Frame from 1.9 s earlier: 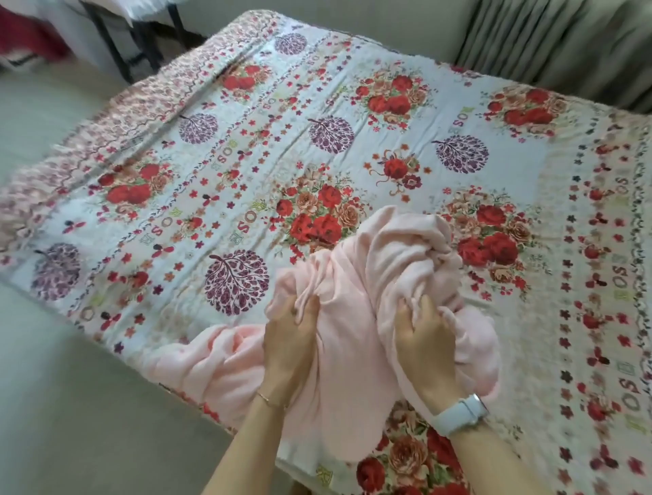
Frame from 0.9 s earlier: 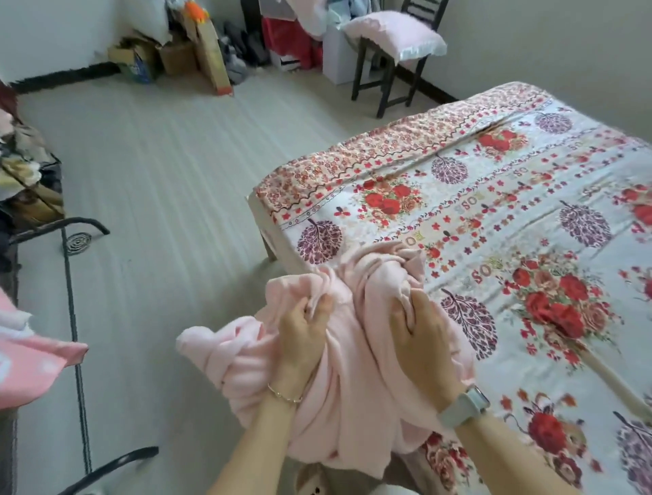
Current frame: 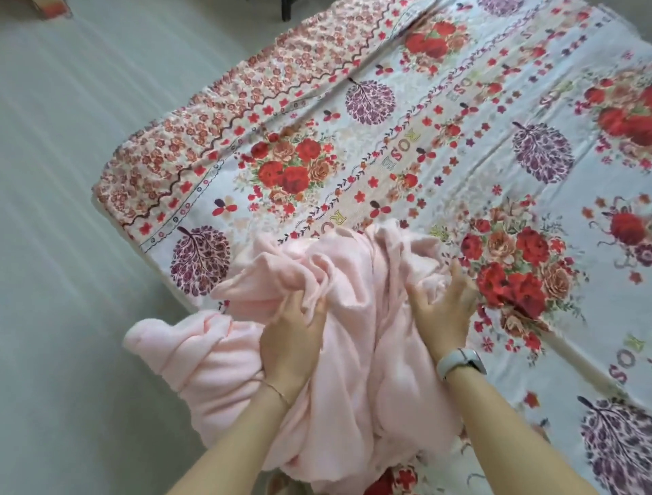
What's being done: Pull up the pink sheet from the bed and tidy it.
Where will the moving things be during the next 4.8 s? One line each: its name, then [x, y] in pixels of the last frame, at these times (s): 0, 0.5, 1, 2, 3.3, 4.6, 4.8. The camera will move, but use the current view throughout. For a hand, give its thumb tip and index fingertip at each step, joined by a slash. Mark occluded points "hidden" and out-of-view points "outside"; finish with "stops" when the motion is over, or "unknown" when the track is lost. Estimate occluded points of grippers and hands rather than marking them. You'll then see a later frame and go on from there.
pale pink fleece blanket: [336, 347] [335, 332] [326, 332] outside outside outside outside
left hand: [322, 292]/[310, 299] [311, 281]/[301, 288] [295, 281]/[285, 290] outside outside outside outside
right hand: [406, 282]/[450, 259] [404, 295]/[456, 301] [373, 293]/[378, 292] outside outside outside outside

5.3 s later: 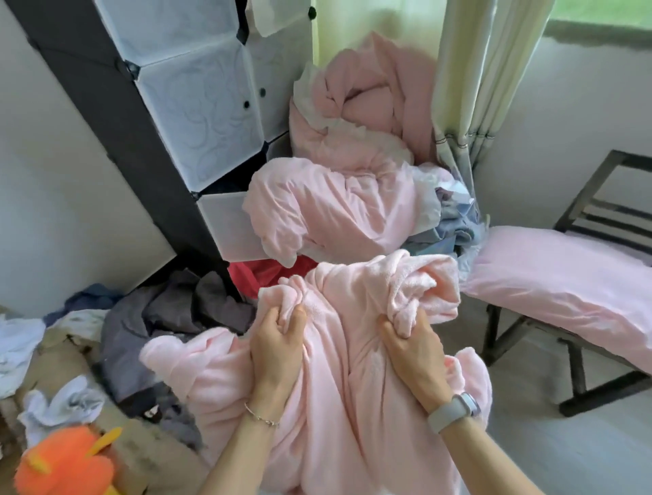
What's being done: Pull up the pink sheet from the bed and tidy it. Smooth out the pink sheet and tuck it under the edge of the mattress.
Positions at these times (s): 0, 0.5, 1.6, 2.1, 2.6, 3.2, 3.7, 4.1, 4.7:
pale pink fleece blanket: [331, 373] [352, 72] [337, 208] [337, 208] hidden hidden hidden hidden hidden
left hand: [295, 309]/[290, 335] [329, 3]/[330, 22] [344, 162]/[347, 162] [483, 301]/[484, 308] outside unknown
right hand: [385, 324]/[394, 318] [400, 32]/[411, 32] [377, 180]/[375, 183] [497, 411]/[490, 400] outside unknown

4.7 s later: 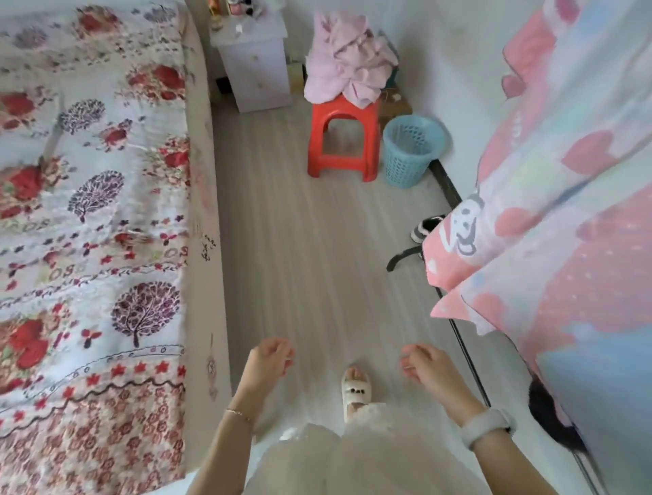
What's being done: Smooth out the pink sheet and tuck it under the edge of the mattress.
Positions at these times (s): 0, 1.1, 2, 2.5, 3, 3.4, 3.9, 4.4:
pink bed sheet: [348, 61] [348, 61] [343, 70] outside outside outside outside outside
left hand: [287, 338]/[294, 346] [284, 59]/[289, 57] [325, 25]/[330, 38] outside outside outside outside outside
right hand: [408, 348]/[400, 353] [347, 69]/[342, 69] [346, 18]/[348, 34] unknown

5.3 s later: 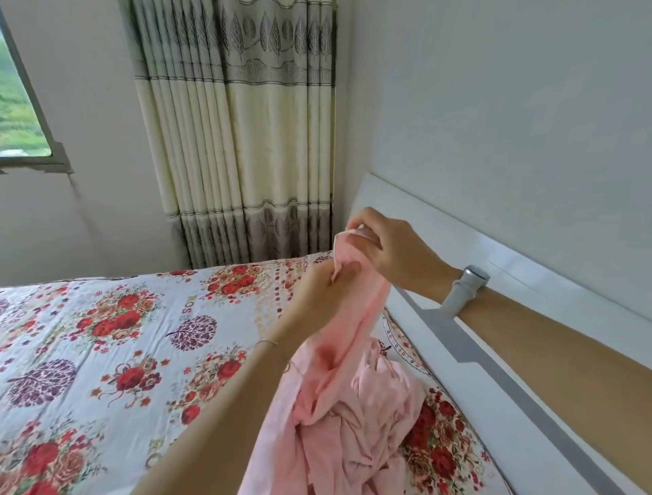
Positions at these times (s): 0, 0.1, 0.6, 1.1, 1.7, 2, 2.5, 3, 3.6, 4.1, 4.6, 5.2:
pink bed sheet: [336, 393] [331, 387] [310, 381] [291, 389] [279, 382] [292, 429] [315, 468] [316, 457] [283, 455] [288, 445] [291, 432] [294, 429]
left hand: [356, 266]/[350, 284] [339, 249]/[335, 274] [250, 222]/[261, 250] [124, 255]/[138, 290] [241, 221]/[243, 240] [244, 297]/[242, 310] [276, 466]/[266, 427] [350, 433]/[330, 386] [242, 421]/[234, 404] [295, 438]/[295, 427] [286, 399]/[292, 403] [247, 413]/[250, 419]
right hand: [350, 232]/[348, 230] [368, 252]/[366, 256] [404, 282]/[409, 290] [403, 281]/[404, 291] [239, 173]/[255, 190] [310, 301]/[331, 301] [363, 418]/[352, 400] [379, 440]/[381, 431] [293, 427]/[292, 422] [329, 382]/[342, 360] [314, 380]/[318, 390] [374, 341]/[374, 353]

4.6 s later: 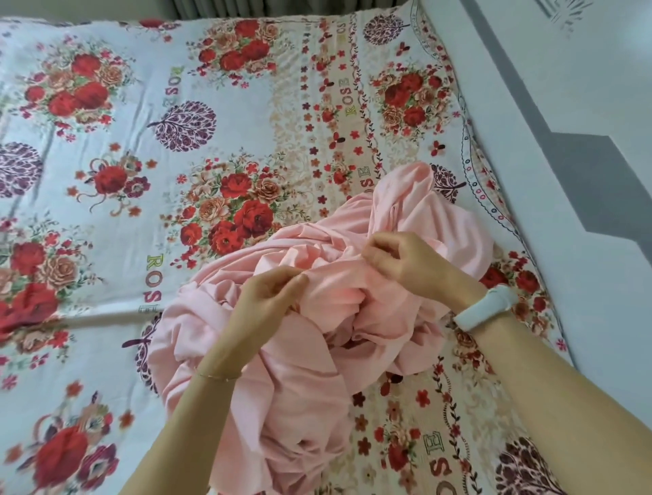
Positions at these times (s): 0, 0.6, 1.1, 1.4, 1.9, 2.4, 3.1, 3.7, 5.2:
pink bed sheet: [311, 327] [316, 324] outside hidden hidden hidden hidden hidden [267, 397]
left hand: [305, 274]/[315, 284] [242, 279]/[247, 289] unknown
right hand: [357, 249]/[362, 267] [500, 201]/[488, 222] unknown

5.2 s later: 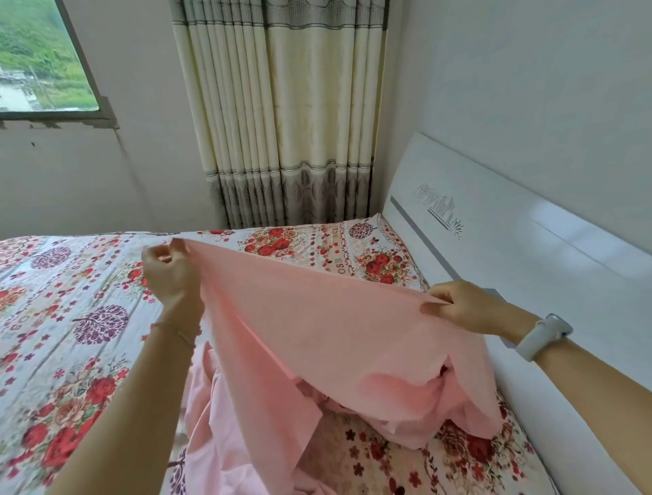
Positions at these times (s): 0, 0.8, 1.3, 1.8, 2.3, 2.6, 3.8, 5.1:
pink bed sheet: [321, 362] [330, 356] [313, 385] [313, 389] [310, 379] [307, 379] [321, 388] [319, 379]
left hand: [176, 231]/[181, 242] [290, 208]/[306, 219] [247, 267]/[259, 287] [351, 295]/[341, 275] [303, 213]/[323, 229] [285, 213]/[306, 230] [343, 287]/[340, 288] [314, 233]/[317, 259]
right hand: [417, 303]/[445, 309] [390, 288]/[386, 295] [423, 307]/[420, 318] [354, 231]/[346, 244] [351, 320]/[359, 306] [373, 310]/[370, 325] [344, 259]/[357, 269] [346, 251]/[351, 248]

